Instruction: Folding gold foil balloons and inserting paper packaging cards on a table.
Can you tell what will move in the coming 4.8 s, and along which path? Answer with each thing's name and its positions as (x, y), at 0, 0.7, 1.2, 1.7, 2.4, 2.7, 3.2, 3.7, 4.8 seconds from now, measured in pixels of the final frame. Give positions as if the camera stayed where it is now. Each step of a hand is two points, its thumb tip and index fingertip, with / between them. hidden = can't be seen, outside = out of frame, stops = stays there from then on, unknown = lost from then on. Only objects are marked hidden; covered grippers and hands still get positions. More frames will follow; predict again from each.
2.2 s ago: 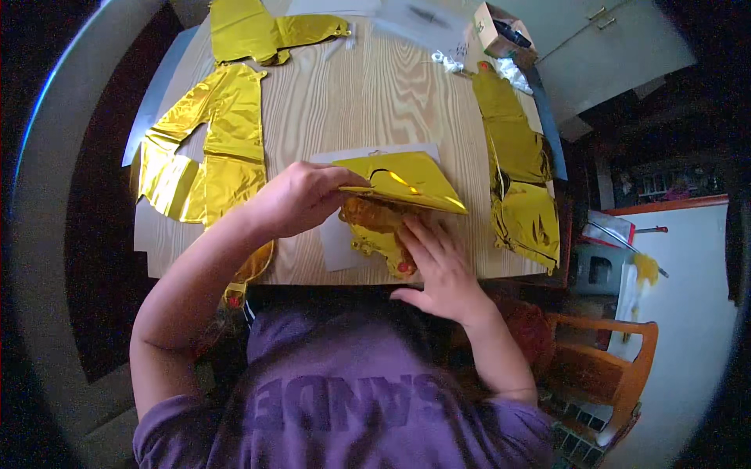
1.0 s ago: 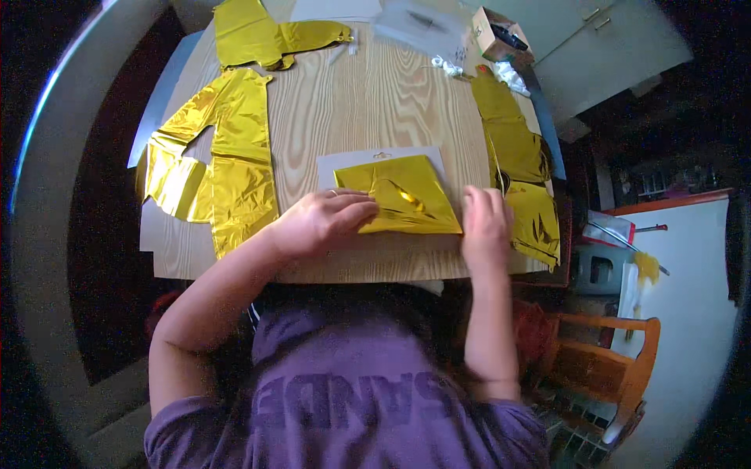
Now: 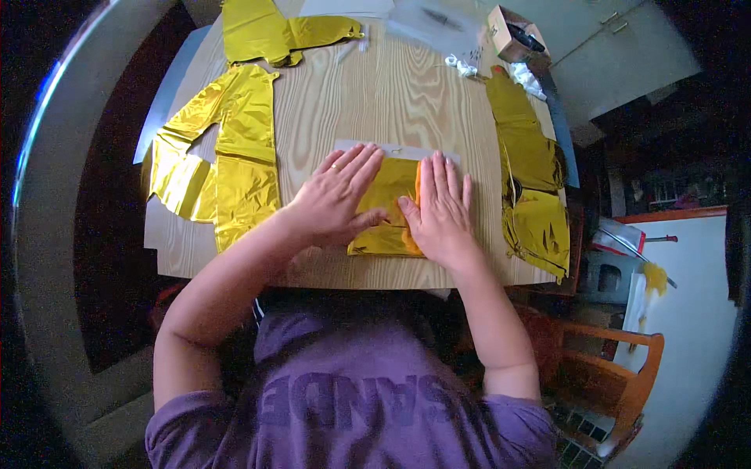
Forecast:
folded gold foil balloon: (393, 205) (400, 207) (400, 207) (400, 207) (400, 207) (400, 207) (400, 207) (400, 207) (392, 263)
white paper packaging card: (395, 202) (395, 202) (395, 202) (395, 202) (395, 202) (395, 202) (395, 202) (395, 202) (395, 260)
clear plastic bag with warning text: hidden hidden hidden (433, 23) (429, 29) (422, 28) outside (385, 119) (377, 151)
left hand: (382, 215)/(378, 153) (398, 224)/(384, 164) (392, 227)/(380, 164) (390, 233)/(376, 176) (383, 228)/(375, 184) (380, 224)/(371, 183) (362, 162)/(362, 109) (334, 114)/(348, 88) (351, 185)/(351, 174)
right hand: (404, 199)/(432, 159) (405, 199)/(436, 159) (493, 154)/(484, 137) (443, 35)/(453, 41) (437, 36)/(448, 41) (433, 38)/(445, 42) outside/(425, 2) (422, 117)/(434, 130) (413, 295)/(406, 285)

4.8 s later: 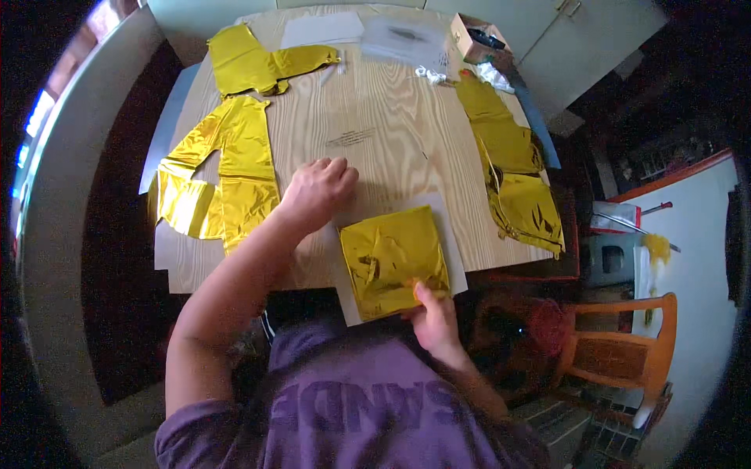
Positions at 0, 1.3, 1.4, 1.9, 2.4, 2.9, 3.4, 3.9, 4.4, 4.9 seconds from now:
folded gold foil balloon: (394, 261) (395, 267) (393, 265) (393, 263) (388, 269) (388, 266) (391, 262) (367, 329) (373, 336) (379, 282)
white paper packaging card: (397, 259) (400, 263) (398, 261) (396, 259) (391, 262) (391, 259) (393, 257) (368, 326) (373, 330) (379, 280)
clear plastic bag with warning text: (366, 158) (368, 182) (366, 178) (371, 178) (362, 180) (372, 185) (383, 201) (367, 283) (373, 322) (379, 280)
left hand: (347, 192)/(345, 182) (354, 236)/(358, 214) (353, 234)/(359, 216) (379, 226)/(397, 189) (403, 222)/(404, 203) (390, 235)/(409, 204) (351, 249)/(350, 222) (336, 282)/(342, 263) (322, 341)/(334, 333) (333, 322)/(330, 286)
right hand: (419, 290)/(411, 283) (417, 293)/(417, 276) (416, 290)/(411, 278) (412, 287)/(412, 269) (408, 287)/(408, 270) (403, 290)/(404, 273) (409, 288)/(403, 278) (472, 303)/(441, 287) (437, 317)/(422, 307) (433, 300)/(427, 282)

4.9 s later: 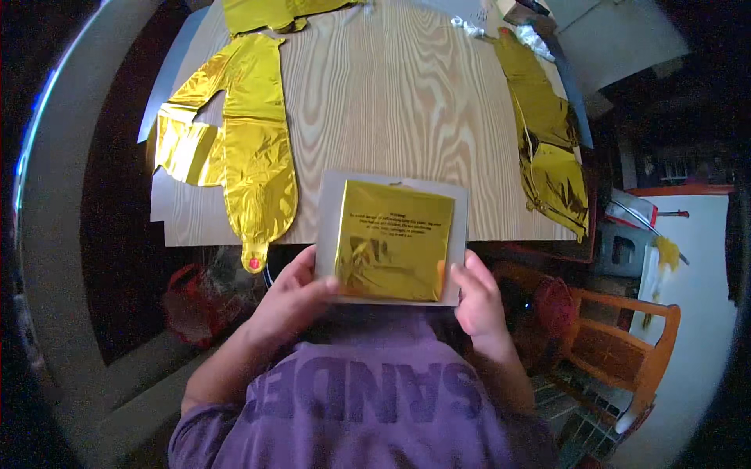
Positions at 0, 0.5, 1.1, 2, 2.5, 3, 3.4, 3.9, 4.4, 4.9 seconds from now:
folded gold foil balloon: (393, 242) (397, 242) (404, 189) (398, 169) stops
white paper packaging card: (393, 239) (397, 241) (403, 189) (395, 167) stops
clear plastic bag with warning text: (393, 239) (397, 241) (403, 192) (395, 172) stops
thin clear straw: hidden hidden hidden hidden hidden hidden (453, 243) (462, 199) (468, 209) (468, 203)
left hand: (340, 283)/(339, 241) (349, 311)/(322, 232) (347, 271)/(321, 209) (392, 239)/(404, 189) (395, 242)/(404, 195) (394, 237)/(397, 208) (387, 226)/(387, 213) (385, 220)/(387, 206) (386, 235)/(392, 208) (415, 246)/(442, 227)
right hand: (450, 268)/(444, 247) (432, 311)/(469, 243) (447, 251)/(466, 214) (470, 134)/(470, 121) (371, 13)/(388, 12) (420, 42)/(425, 46) (477, 255)/(484, 250) (461, 227)/(473, 223) (460, 220)/(466, 205) (470, 245)/(474, 227)

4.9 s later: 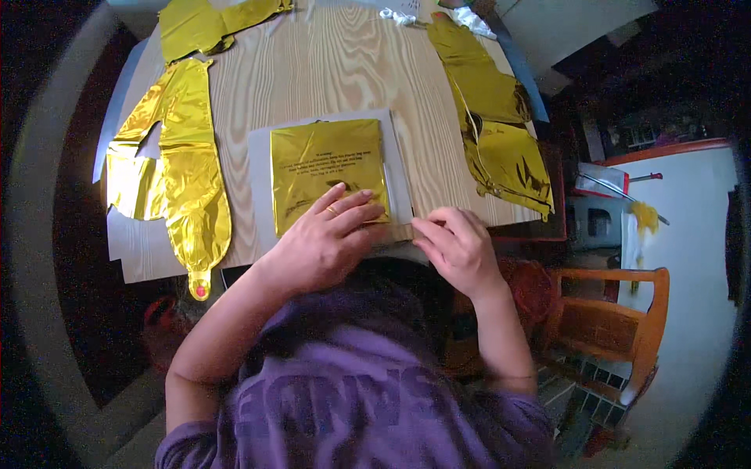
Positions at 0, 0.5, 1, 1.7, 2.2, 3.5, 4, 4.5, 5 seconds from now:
clear plastic bag with warning text: (329, 178) (329, 178) (329, 178) (329, 178) (329, 178) (329, 178) (329, 178) (329, 178) (339, 197)
left hand: (359, 251)/(385, 227) (366, 254)/(399, 227) (357, 258)/(394, 222) (357, 262)/(394, 220) (365, 267)/(395, 225) (186, 295)/(190, 300) (169, 283)/(181, 281) (268, 337)/(265, 314) (282, 258)/(270, 249)
right hand: (421, 242)/(420, 222) (420, 243)/(423, 232) (421, 246)/(429, 235) (418, 246)/(424, 236) (399, 284)/(409, 274) (415, 228)/(422, 225) (407, 235)/(411, 230) (398, 264)/(387, 224) (402, 238)/(412, 233)

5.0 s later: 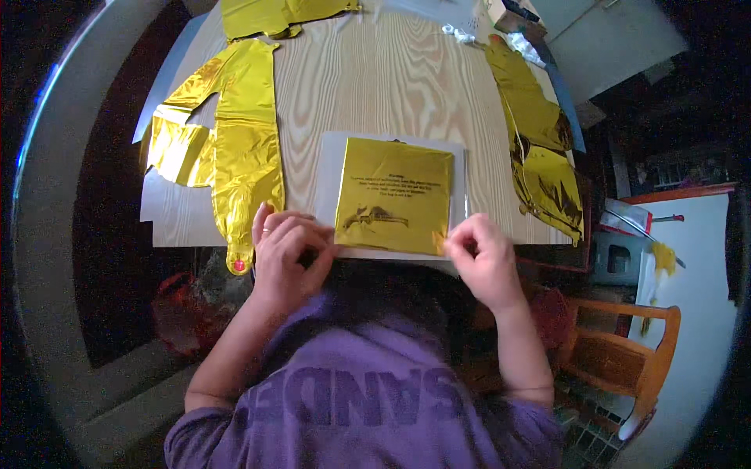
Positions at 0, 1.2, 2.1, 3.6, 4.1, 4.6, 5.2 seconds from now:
folded gold foil balloon: (394, 196) (435, 211) (483, 272) hidden hidden hidden hidden
white paper packaging card: (392, 196) (434, 209) (479, 273) hidden hidden hidden hidden
clear plastic bag with warning text: (392, 196) (433, 209) (478, 272) hidden hidden hidden hidden
thin clear straw: (465, 205) (510, 261) hidden hidden hidden hidden hidden
left hand: (328, 246)/(318, 235) (347, 248)/(364, 214) (428, 280)/(453, 246) (374, 296)/(383, 278) (371, 296)/(379, 274) (362, 285)/(369, 268) (253, 254)/(254, 227)
right hand: (448, 242)/(459, 239) (513, 181)/(499, 158) (549, 296)/(536, 284) (543, 239)/(545, 240) (554, 234)/(555, 234) (558, 232)/(559, 233) (561, 234)/(560, 236)

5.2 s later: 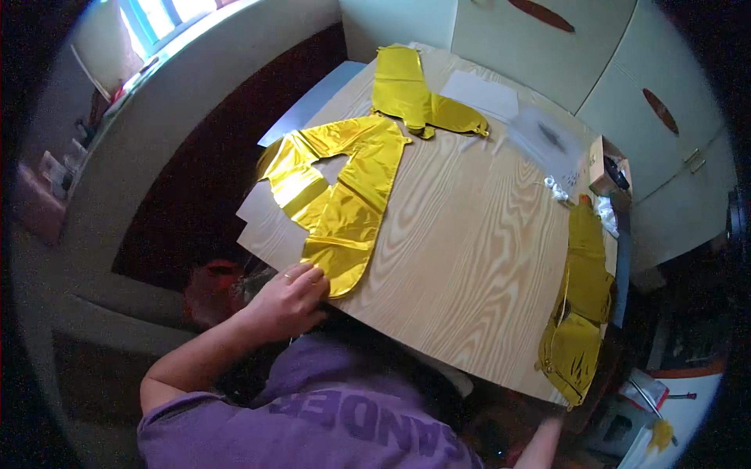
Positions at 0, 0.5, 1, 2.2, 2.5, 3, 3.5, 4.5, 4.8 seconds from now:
gold foil number 4 balloon: (343, 199) (340, 196) (338, 194) (345, 203) (339, 197) (296, 155) (238, 168) (144, 156) (345, 203)
left hand: (317, 300)/(329, 282) (321, 284)/(318, 285) (318, 279)/(311, 269) (353, 175)/(352, 165) (314, 132)/(316, 135) (279, 126)/(279, 134) (196, 164)/(198, 168) (119, 121)/(117, 120) (403, 201)/(396, 181)
right hand: (576, 392)/(575, 394) (464, 319)/(465, 310) (351, 285)/(358, 276) (370, 222)/(379, 185) (368, 217)/(384, 176) (360, 184)/(381, 150) unknown

